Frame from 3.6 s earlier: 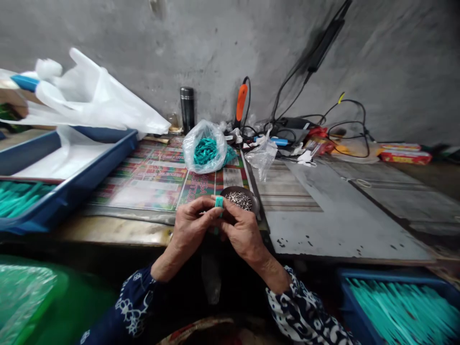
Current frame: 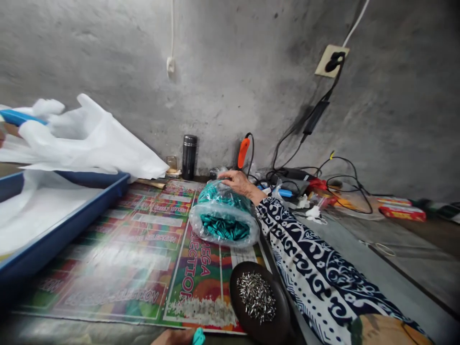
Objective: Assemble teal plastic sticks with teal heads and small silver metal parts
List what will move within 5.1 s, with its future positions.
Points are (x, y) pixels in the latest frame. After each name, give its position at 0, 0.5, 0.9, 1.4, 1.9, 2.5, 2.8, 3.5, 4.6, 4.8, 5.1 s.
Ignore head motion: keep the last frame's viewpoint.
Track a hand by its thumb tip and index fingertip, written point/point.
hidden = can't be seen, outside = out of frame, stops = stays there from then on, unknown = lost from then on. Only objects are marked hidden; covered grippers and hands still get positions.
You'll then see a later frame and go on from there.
teal plastic head: hidden hidden hidden hidden (248, 308) outside outside outside outside outside outside
right hand: (222, 182)/(217, 179) (226, 230)/(228, 233) (227, 234)/(227, 233) (233, 231)/(228, 228) (246, 311)/(236, 305) outside outside outside outside outside outside

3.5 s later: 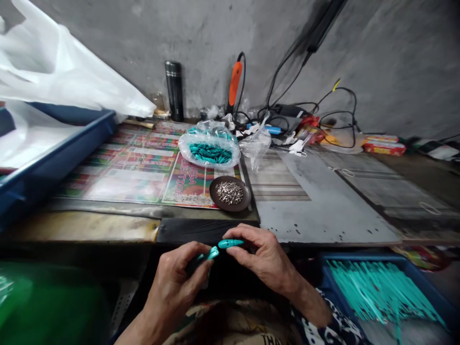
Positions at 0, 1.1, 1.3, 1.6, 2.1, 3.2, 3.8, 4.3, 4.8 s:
pair of teal plastic sticks: (210, 254) (214, 267) (216, 271) (217, 283) (213, 287) (212, 287) (212, 288) (213, 286) (217, 270)
teal plastic head: (231, 243) (226, 259) (225, 260) (226, 277) (225, 284) (228, 278) (226, 281) (226, 280) (230, 265)
left hand: (210, 259)/(214, 261) (214, 269)/(221, 271) (215, 273)/(222, 275) (218, 284)/(224, 284) (215, 288)/(219, 287) (216, 285)/(216, 288) (215, 284)/(217, 285) (216, 283)/(218, 285) (218, 267)/(224, 266)
right hand: (228, 247)/(223, 245) (226, 248)/(240, 270) (226, 254)/(235, 272) (224, 273)/(232, 290) (224, 288)/(220, 286) (227, 280)/(224, 281) (224, 283)/(221, 283) (223, 282)/(220, 282) (229, 269)/(224, 263)

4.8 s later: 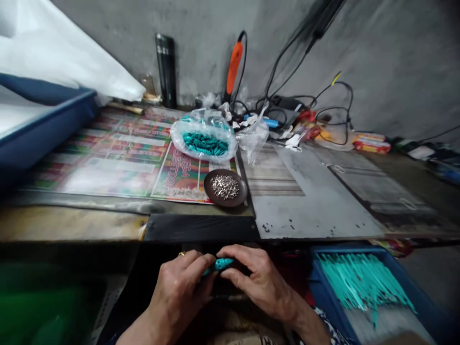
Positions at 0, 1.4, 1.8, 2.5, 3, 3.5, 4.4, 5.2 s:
pair of teal plastic sticks: (211, 268) (197, 252) (208, 256) (213, 255) (216, 253) (206, 246) (191, 253) (198, 259)
teal plastic head: (224, 263) (212, 242) (215, 254) (221, 252) (225, 252) (216, 241) (208, 241) (207, 252)
left hand: (212, 265)/(218, 263) (199, 252)/(203, 246) (207, 258)/(208, 257) (201, 268)/(209, 269) (204, 269)/(212, 255) (200, 253)/(204, 243) (196, 245)/(199, 248) (200, 253)/(203, 257)
right hand: (223, 267)/(218, 261) (233, 213)/(235, 220) (223, 250)/(222, 258) (220, 257)/(216, 260) (214, 257)/(212, 261) (232, 205)/(227, 198) (232, 211)/(229, 217) (217, 250)/(210, 256)

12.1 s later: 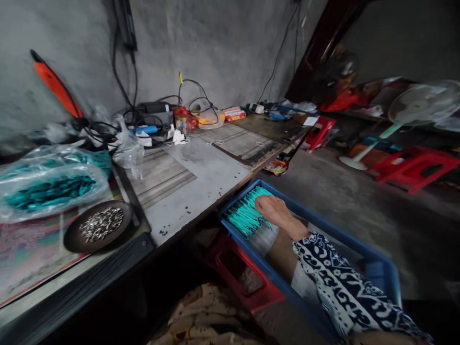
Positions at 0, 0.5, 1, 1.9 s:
teal plastic stick: hidden hidden (77, 247) (44, 312)
teal plastic stick: hidden hidden (263, 211) (79, 295)
right hand: (257, 208)/(261, 209) (265, 219)/(268, 220) (247, 214)/(254, 215) (68, 340)/(44, 315)

